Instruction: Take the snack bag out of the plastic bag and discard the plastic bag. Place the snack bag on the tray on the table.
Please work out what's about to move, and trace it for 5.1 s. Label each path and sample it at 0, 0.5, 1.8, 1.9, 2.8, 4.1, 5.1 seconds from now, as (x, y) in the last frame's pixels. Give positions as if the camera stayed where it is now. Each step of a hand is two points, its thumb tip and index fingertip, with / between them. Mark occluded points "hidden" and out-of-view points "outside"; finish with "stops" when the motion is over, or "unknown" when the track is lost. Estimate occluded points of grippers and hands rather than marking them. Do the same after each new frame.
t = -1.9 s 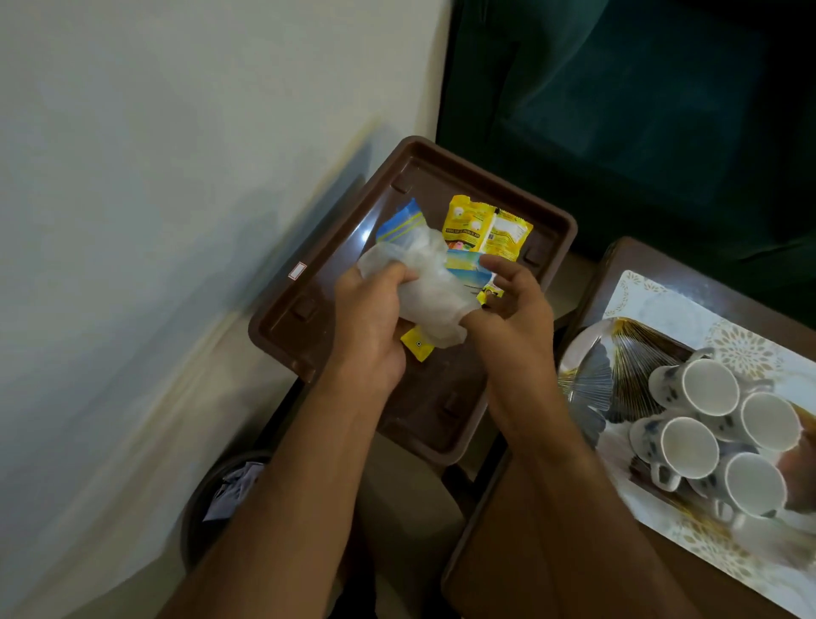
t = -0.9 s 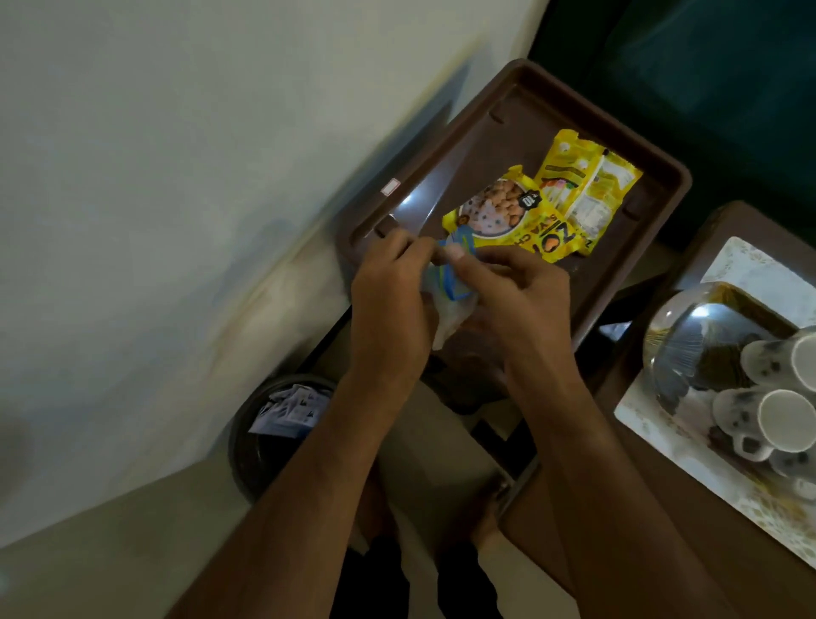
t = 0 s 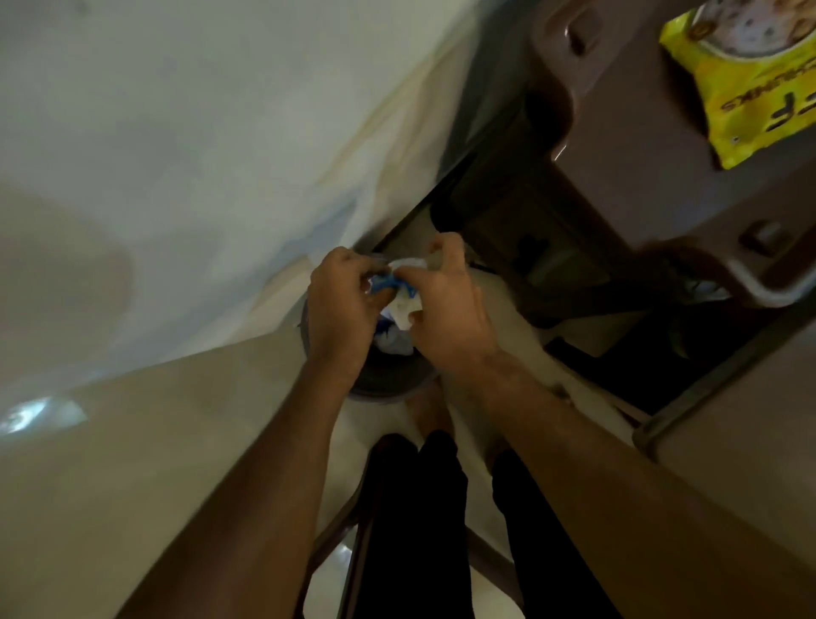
clear plastic bag with blue strip: (399, 294) (384, 331) (418, 320) stops
yellow Zoff soya chunks packet: (752, 70) (752, 70) (752, 70) (752, 70) (752, 70) (771, 53) (783, 75)
left hand: (393, 282)/(387, 266) (372, 329)/(371, 327) (413, 282)/(391, 238) (425, 262)/(398, 216) (737, 89)/(713, 11) outside outside
right hand: (403, 319)/(399, 272) (395, 324)/(394, 317) (445, 293)/(453, 231) (459, 267)/(474, 207) (784, 105)/outside outside outside

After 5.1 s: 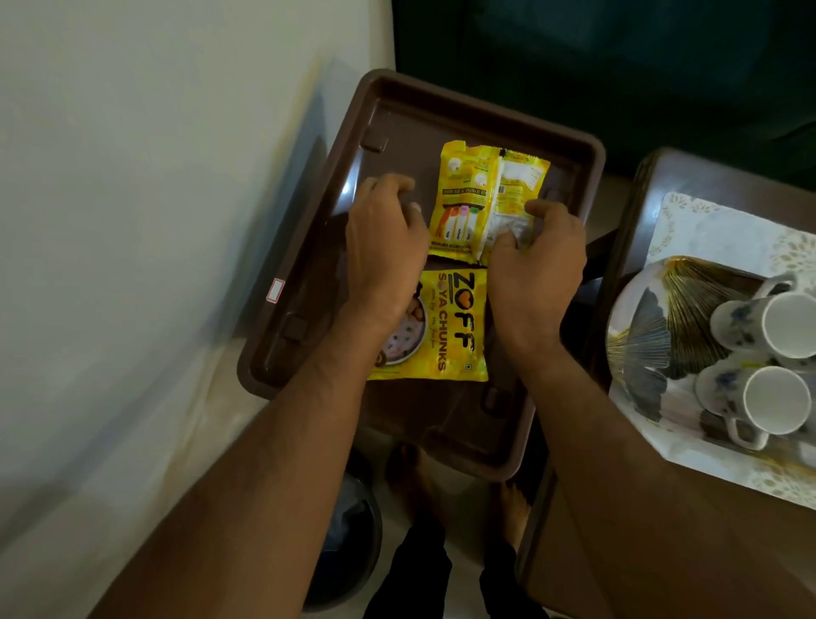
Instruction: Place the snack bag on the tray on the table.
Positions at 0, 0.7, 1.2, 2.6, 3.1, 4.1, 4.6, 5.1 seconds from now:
yellow Zoff soya chunks packet: (427, 325) (427, 325) (427, 325) (413, 326) (445, 269) (470, 259) (481, 266) (517, 262)
yellow Zoff soya chunks packet: (487, 204) (478, 149) (445, 191) (362, 202) (353, 220) (373, 268) (380, 270) (385, 260)
left hand: (410, 197)/(409, 173) (432, 91)/(435, 90) (402, 229)/(417, 205) (359, 183)/(358, 179) (353, 200)/(351, 194) (371, 252)/(366, 243) (366, 246)/(365, 243) (368, 240)/(374, 233)
right hand: (512, 227)/(535, 198) (515, 174)/(526, 163) (483, 196)/(499, 190) (425, 308)/(461, 277) (469, 243)/(490, 214) (462, 268)/(536, 200) (463, 253)/(487, 237) (497, 250)/(522, 232)

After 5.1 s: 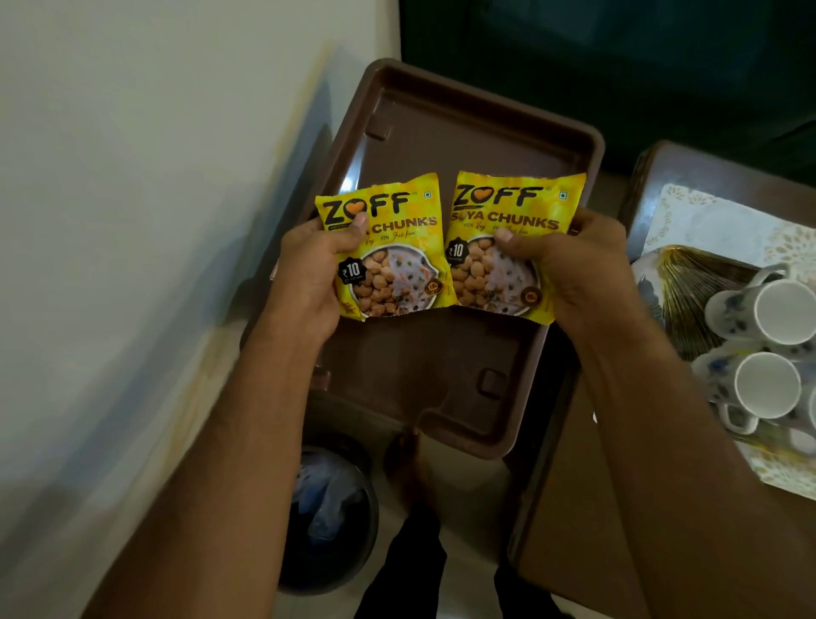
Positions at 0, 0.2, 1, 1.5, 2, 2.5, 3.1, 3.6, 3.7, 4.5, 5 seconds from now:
yellow Zoff soya chunks packet: (513, 246) (533, 252) outside outside outside outside outside outside outside outside outside
yellow Zoff soya chunks packet: (386, 248) (399, 239) (654, 287) (729, 308) (672, 303) (658, 313) (668, 317) (655, 312) (655, 313) (708, 324) (708, 324)
left hand: (369, 224)/(375, 218) (379, 208)/(390, 207) (679, 283)/(647, 261) (753, 297)/(747, 280) (692, 294)/(686, 274) (681, 305)/(678, 285) (687, 298)/(681, 276) (680, 299)/(655, 277) (677, 298)/(654, 275) (803, 366)/(764, 314) (794, 414)/(768, 356)
right hand: (494, 236)/(518, 220) (529, 250)/(539, 231) outside outside outside outside outside outside outside outside outside

